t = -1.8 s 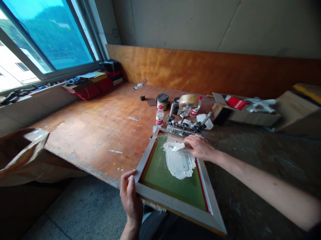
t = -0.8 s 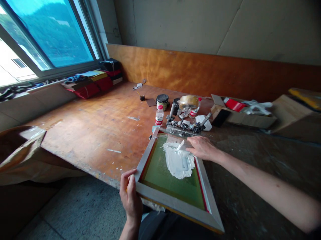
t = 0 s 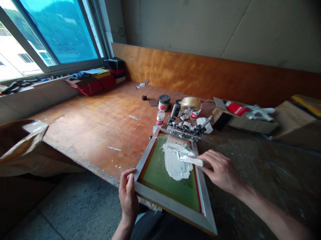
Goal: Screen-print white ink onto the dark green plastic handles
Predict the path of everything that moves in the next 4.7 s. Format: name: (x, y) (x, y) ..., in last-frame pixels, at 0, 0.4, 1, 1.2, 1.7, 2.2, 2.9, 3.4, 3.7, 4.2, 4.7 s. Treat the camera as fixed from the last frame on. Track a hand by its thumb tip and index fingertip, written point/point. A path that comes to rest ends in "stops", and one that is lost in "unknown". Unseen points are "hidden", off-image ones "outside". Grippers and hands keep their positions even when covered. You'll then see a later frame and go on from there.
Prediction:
white ink spatula: (191, 160) (195, 162) (191, 168) (191, 172) (187, 152) (181, 149) (184, 148) (186, 151) (181, 147) (186, 161) (195, 169)
right hand: (200, 163)/(199, 163) (207, 167)/(202, 163) (198, 171)/(197, 170) (201, 172)/(196, 173) (191, 155)/(193, 154) (183, 152)/(184, 151) (191, 152)/(192, 151) (191, 154)/(194, 152) (187, 150)/(188, 148) (191, 162)/(192, 162) (207, 173)/(201, 168)

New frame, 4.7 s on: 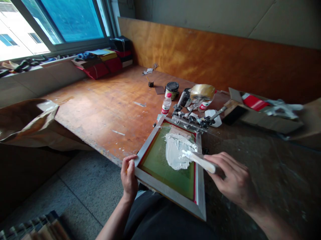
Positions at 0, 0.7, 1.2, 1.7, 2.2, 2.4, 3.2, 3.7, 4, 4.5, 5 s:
white ink spatula: (198, 160) (189, 151) (189, 148) (184, 139) (179, 145) (181, 143) (177, 140) (186, 138) (188, 141) (184, 139) (186, 149)
right hand: (211, 166)/(204, 161) (194, 156)/(195, 155) (193, 150)/(195, 151) (189, 142)/(191, 140) (182, 147)/(183, 147) (184, 146)/(185, 145) (182, 141)/(183, 141) (191, 142)/(192, 140) (193, 146)/(195, 145) (188, 143)/(190, 142) (190, 153)/(192, 152)

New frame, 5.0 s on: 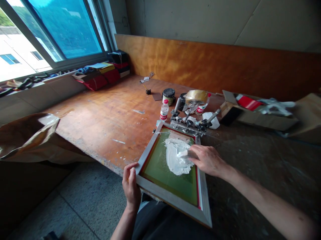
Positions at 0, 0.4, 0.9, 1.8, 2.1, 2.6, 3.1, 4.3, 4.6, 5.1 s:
white ink spatula: (186, 153) (188, 151) (184, 156) (191, 163) (190, 162) (184, 157) (185, 153) (185, 153) (186, 157) (184, 170)
right hand: (189, 157)/(191, 156) (192, 155)/(194, 155) (189, 159)/(192, 159) (198, 171)/(196, 167) (195, 169)/(195, 166) (188, 162)/(189, 159) (188, 157)/(190, 157) (187, 155)/(189, 156) (190, 160)/(191, 160) (190, 173)/(187, 171)

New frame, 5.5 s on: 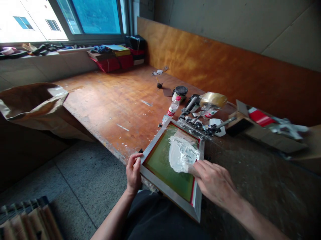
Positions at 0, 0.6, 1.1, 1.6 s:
white ink spatula: (189, 168) (185, 144) (185, 157) (183, 162)
right hand: (200, 173)/(195, 172) (188, 147)/(188, 147) (188, 161)/(190, 162) (192, 167)/(189, 164)

